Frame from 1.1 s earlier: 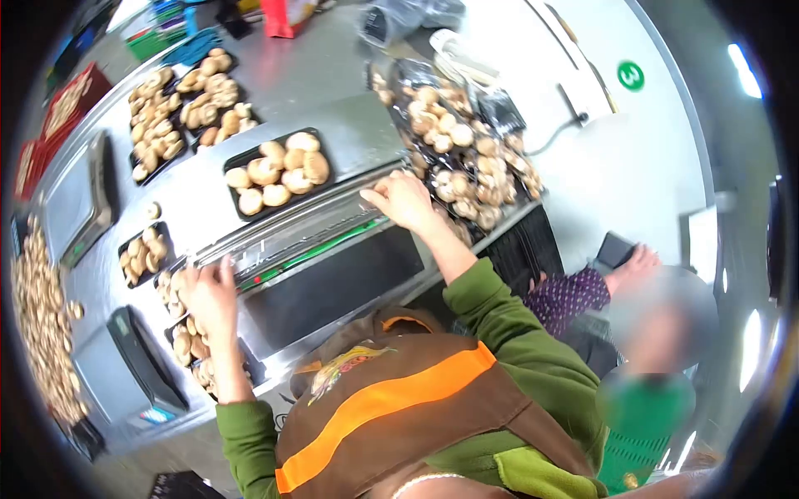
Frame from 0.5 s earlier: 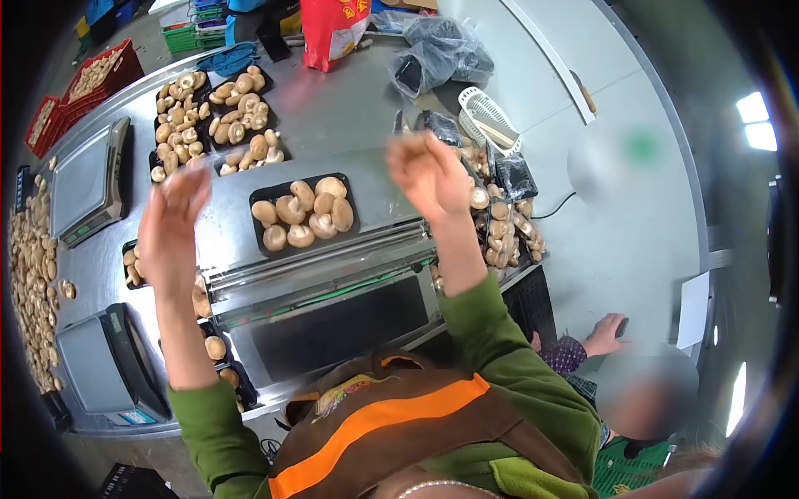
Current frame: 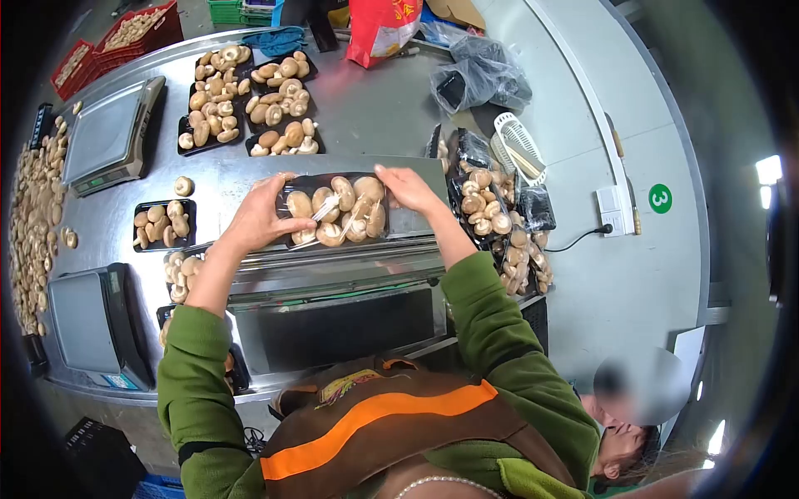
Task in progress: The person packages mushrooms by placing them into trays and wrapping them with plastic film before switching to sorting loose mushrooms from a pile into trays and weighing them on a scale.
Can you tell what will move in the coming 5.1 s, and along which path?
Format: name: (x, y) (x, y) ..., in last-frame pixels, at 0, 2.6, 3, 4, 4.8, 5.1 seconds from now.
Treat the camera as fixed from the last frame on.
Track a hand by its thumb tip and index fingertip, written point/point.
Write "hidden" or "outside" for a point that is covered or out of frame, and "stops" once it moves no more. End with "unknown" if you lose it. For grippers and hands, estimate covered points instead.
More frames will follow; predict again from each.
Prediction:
black tray of mushrooms: (333, 210) (469, 217) hidden hidden hidden hidden
mushroom with pale stem: (184, 186) (184, 186) (184, 187) (175, 211) stops
brown mushroom: (70, 238) (70, 238) (70, 238) (70, 238) (79, 244) (133, 166)
clear plastic wrapping film: (333, 215) (312, 286) stops
left hand: (308, 224)/(294, 175) (277, 333)/(286, 320) (170, 196)/(163, 187) (107, 219)/(96, 206) (79, 236)/(78, 235) (135, 165)/(134, 165)
right hand: (376, 171)/(379, 190) (503, 241)/(490, 231) (365, 143)/(358, 141) (154, 203)/(159, 197) (189, 158)/(193, 153) (223, 117)/(229, 122)

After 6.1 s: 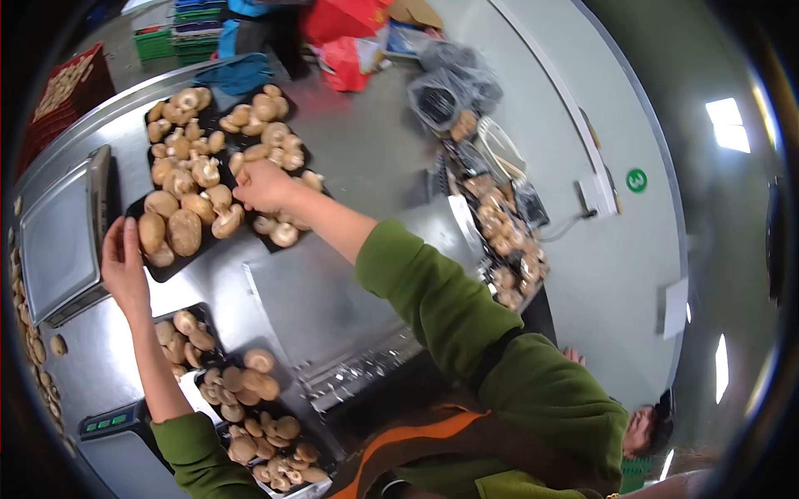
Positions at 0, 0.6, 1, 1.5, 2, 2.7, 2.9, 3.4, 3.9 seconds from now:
black tray of mushrooms: (186, 225) (399, 272) (393, 281) (393, 281) (393, 281) (393, 286) (403, 285) (435, 375) (445, 389)
brown mushroom: (151, 232) (365, 278) (369, 295) (369, 295) hidden hidden hidden hidden hidden
clear plastic wrapping film: (356, 374) (356, 374) (406, 336) (429, 339) (387, 269) (396, 293) (408, 295) (443, 370) (444, 336)
left hand: (128, 223)/(127, 218) (373, 279)/(336, 265) (331, 379)/(312, 386) (367, 386)/(371, 406) (361, 266)/(350, 246) (357, 316)/(353, 322) (350, 312)/(359, 331) (398, 403)/(393, 411) (421, 391)/(411, 400)
right hand: (238, 194)/(245, 195) (438, 259)/(430, 255) (479, 291)/(476, 289) (482, 313)/(493, 322) (439, 198)/(414, 205) (451, 248)/(433, 262) (472, 250)/(457, 263) (491, 342)/(481, 354) (491, 368)/(488, 372)

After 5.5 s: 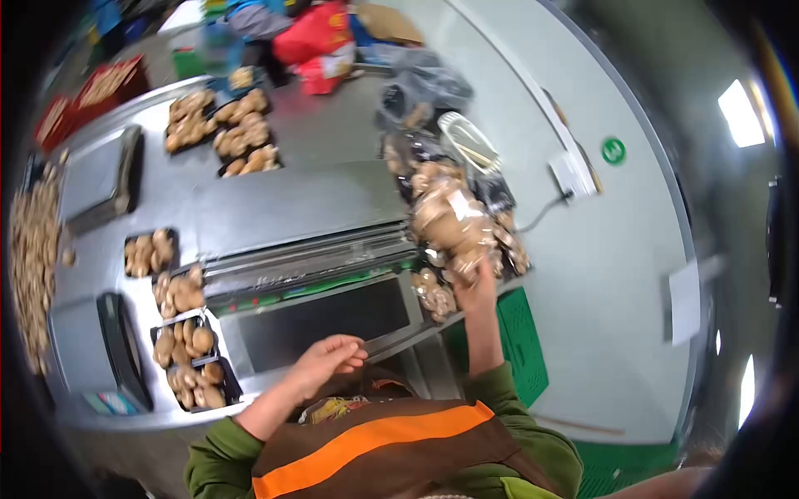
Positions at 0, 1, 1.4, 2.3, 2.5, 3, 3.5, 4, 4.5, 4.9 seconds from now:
black tray of mushrooms: (150, 253) (151, 253) (131, 239) (281, 215) (281, 215) (281, 215) (281, 215) (288, 219) (286, 212) (303, 314)
clear plastic wrapping film: (312, 266) (312, 266) (312, 266) (312, 266) (302, 266) (299, 260) (283, 192) (290, 220) (287, 221) (306, 307)
left hand: (352, 344)/(360, 345) (148, 266)/(125, 229) (125, 237)/(103, 214) (245, 218)/(216, 202) (220, 276)/(208, 281) (235, 274)/(229, 290) (240, 161)/(248, 156) (273, 234)/(255, 181) (228, 210)/(235, 226) (248, 303)/(252, 323)
right hand: (476, 254)/(459, 247) (162, 241)/(185, 236) (138, 225)/(156, 215) (353, 211)/(365, 199) (373, 247)/(385, 250) (365, 245)/(376, 258) (330, 138)/(317, 147) (323, 171)/(329, 193) (362, 185)/(351, 197) (385, 291)/(377, 305)

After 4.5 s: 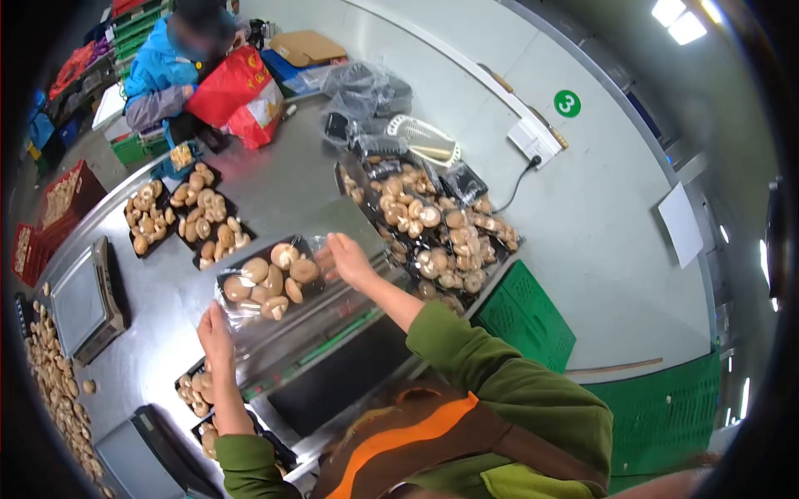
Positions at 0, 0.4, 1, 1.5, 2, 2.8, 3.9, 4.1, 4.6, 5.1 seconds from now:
black tray of mushrooms: (271, 282) (323, 369) (365, 378) (391, 442) (377, 390) hidden hidden hidden hidden hidden
black tray of mushrooms: (196, 389) (196, 389) (196, 389) (196, 389) (196, 389) (201, 387) (144, 374) (142, 335) (270, 288) (269, 289)
clear plastic wrapping film: (275, 292) (323, 365) (322, 318) (322, 318) (322, 318) (322, 318) (322, 318) (322, 318) (322, 318) (299, 331)
left hand: (217, 306)/(229, 317) (270, 384)/(281, 400) (333, 365)/(326, 376) (417, 431)/(412, 412) (415, 400)/(414, 397) (177, 407)/(176, 403) (131, 404)/(123, 396) (125, 372)/(120, 360) (231, 315)/(222, 305) (245, 357)/(242, 367)
right hand: (331, 236)/(325, 250) (390, 328)/(387, 343) (425, 351)/(427, 357) (387, 424)/(384, 426) (445, 368)/(434, 354) (186, 405)/(186, 383) (147, 358)/(160, 340) (152, 318)/(158, 297) (313, 262)/(315, 256) (339, 296)/(352, 300)

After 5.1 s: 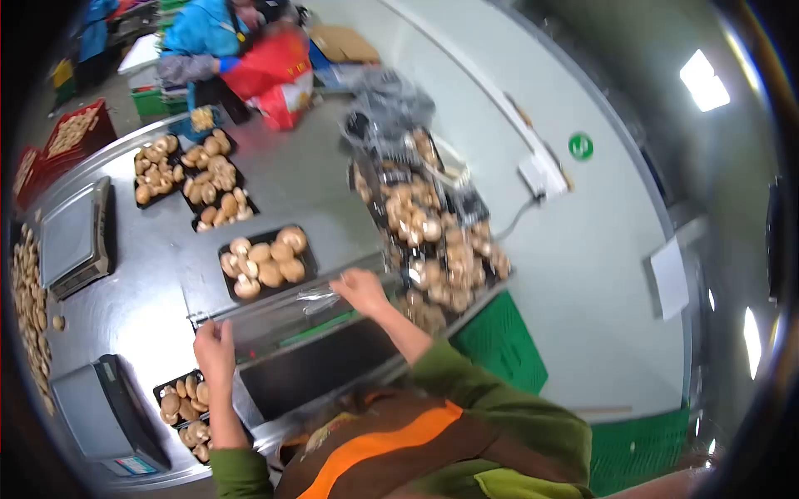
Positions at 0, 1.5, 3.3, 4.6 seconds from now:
black tray of mushrooms: (266, 262) (271, 268) (403, 438) hidden
clear plastic wrapping film: (285, 312) (271, 278) (290, 305) (290, 305)
left hand: (228, 325)/(222, 334) (220, 282)/(222, 286) (404, 431)/(409, 417) (148, 403)/(150, 401)
right hand: (333, 284)/(345, 291) (300, 248)/(298, 259) (429, 394)/(411, 387) (193, 395)/(206, 385)

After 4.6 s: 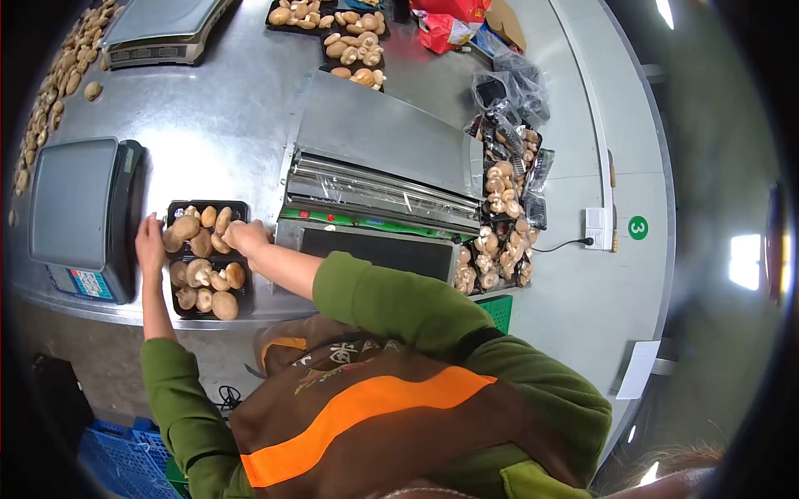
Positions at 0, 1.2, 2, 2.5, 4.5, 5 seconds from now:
black tray of mushrooms: (206, 230) (422, 145) (422, 145) (423, 143) (405, 323) (470, 341)
clear plastic wrapping film: (381, 193) (381, 193) (441, 140) (395, 139) (459, 225) (459, 225)
left hand: (153, 216)/(154, 216) (353, 122)/(337, 122) (395, 61)/(407, 81) (401, 122)/(396, 107) (390, 276)/(382, 270) (458, 321)/(436, 329)
right hand: (226, 230)/(240, 227) (460, 185)/(462, 181) (540, 153)/(532, 160) (451, 120)/(431, 126) (419, 323)/(420, 320) (503, 353)/(500, 328)

